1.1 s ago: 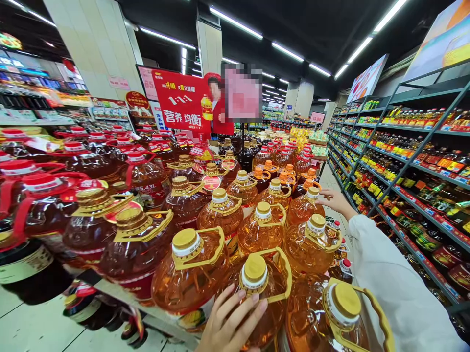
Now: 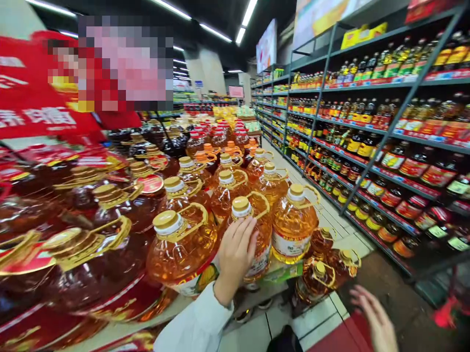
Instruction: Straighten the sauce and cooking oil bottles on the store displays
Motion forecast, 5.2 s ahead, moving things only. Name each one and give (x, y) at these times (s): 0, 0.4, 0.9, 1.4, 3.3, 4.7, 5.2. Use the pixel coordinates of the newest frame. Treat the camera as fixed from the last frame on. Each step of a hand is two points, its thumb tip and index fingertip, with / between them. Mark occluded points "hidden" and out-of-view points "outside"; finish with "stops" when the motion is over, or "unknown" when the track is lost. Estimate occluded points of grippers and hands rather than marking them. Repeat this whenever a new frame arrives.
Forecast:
small gold-capped oil bottle: (342, 266) (342, 266) (342, 266) (342, 266) (340, 261) (332, 257) (329, 258)
left hand: (254, 234)/(257, 218) (253, 229)/(258, 221) (326, 267)/(322, 256) (332, 281)/(321, 268) unknown
right hand: (361, 300)/(353, 290) outside outside/(458, 326) (425, 255)/(415, 254) (349, 253)/(342, 252) (331, 212)/(325, 214) (336, 224)/(330, 225)

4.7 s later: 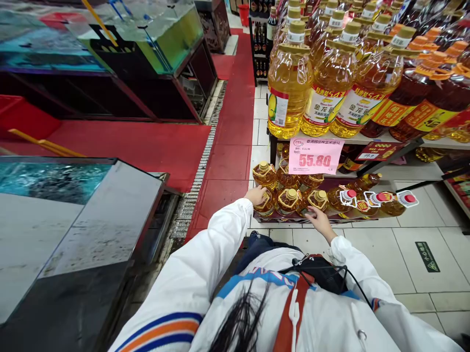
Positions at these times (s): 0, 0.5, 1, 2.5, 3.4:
left hand: (265, 199)/(267, 191) (268, 198)/(265, 191) (260, 194)/(260, 190) (260, 201)/(260, 203) (268, 201)/(269, 186)
right hand: (306, 214)/(307, 207) (288, 211)/(292, 211) (275, 201)/(277, 198) (292, 207)/(293, 214) (298, 190)/(300, 191)

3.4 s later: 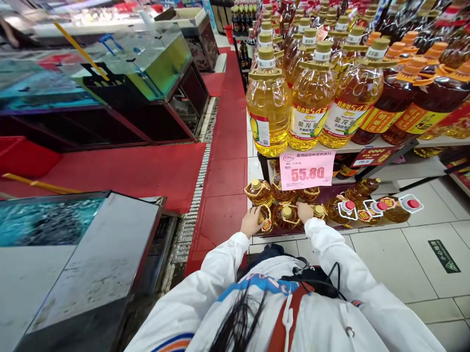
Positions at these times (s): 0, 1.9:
left hand: (263, 223)/(262, 206) (338, 216)/(340, 223)
right hand: (293, 208)/(296, 208) (390, 205)/(385, 204)

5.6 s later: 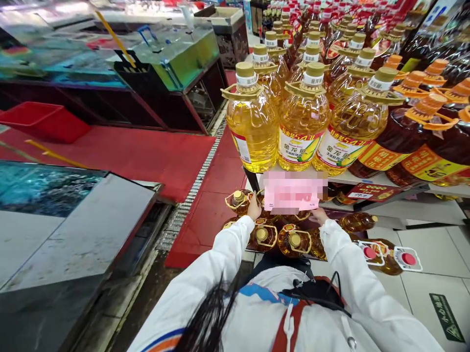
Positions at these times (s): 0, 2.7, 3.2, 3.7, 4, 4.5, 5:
left hand: (264, 204)/(258, 193) (362, 231)/(349, 218) unknown
right hand: (309, 205)/(308, 208) outside outside outside outside outside outside

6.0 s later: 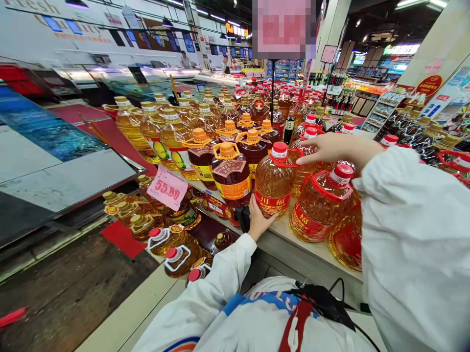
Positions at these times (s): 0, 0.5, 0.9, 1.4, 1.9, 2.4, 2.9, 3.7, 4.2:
red-capped oil jug with red label: (348, 240) (348, 240) (348, 240) (348, 240) (348, 240) (348, 240) (348, 240) (382, 236) (379, 238)
left hand: (277, 214)/(254, 195) (311, 242)/(293, 202) (322, 243)/(295, 210) (319, 239)/(300, 200) (311, 239)/(299, 201) (313, 241)/(297, 204) (314, 246)/(300, 229) (381, 272)/(353, 230) (434, 316)/(441, 284)
right hand: (298, 166)/(301, 153) (324, 171)/(342, 175) (330, 177)/(343, 179) (322, 196)/(328, 178) (328, 177)/(343, 172) (328, 182)/(340, 173) outside (418, 233)/(423, 198) outside

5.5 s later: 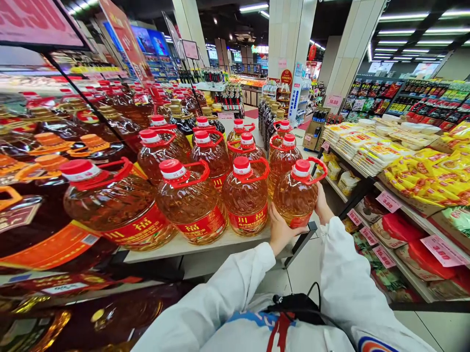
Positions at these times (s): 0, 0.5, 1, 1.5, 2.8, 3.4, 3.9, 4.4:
red-capped oil jug with red label: (247, 153) (247, 153) (247, 153) (247, 153) (246, 155) (254, 159) stops
left hand: (305, 228)/(273, 202) (303, 231)/(273, 206) (296, 224)/(273, 202) (294, 221)/(272, 198) (229, 137)/(231, 138) (259, 148)/(258, 148) (257, 133)/(260, 130) (255, 141)/(247, 137)
right hand: (316, 179)/(302, 177) (315, 207)/(308, 186) (297, 203)/(312, 183) (317, 162)/(310, 156) (325, 120)/(327, 104) (277, 146)/(274, 144) (293, 135)/(303, 144) (278, 142)/(287, 138)

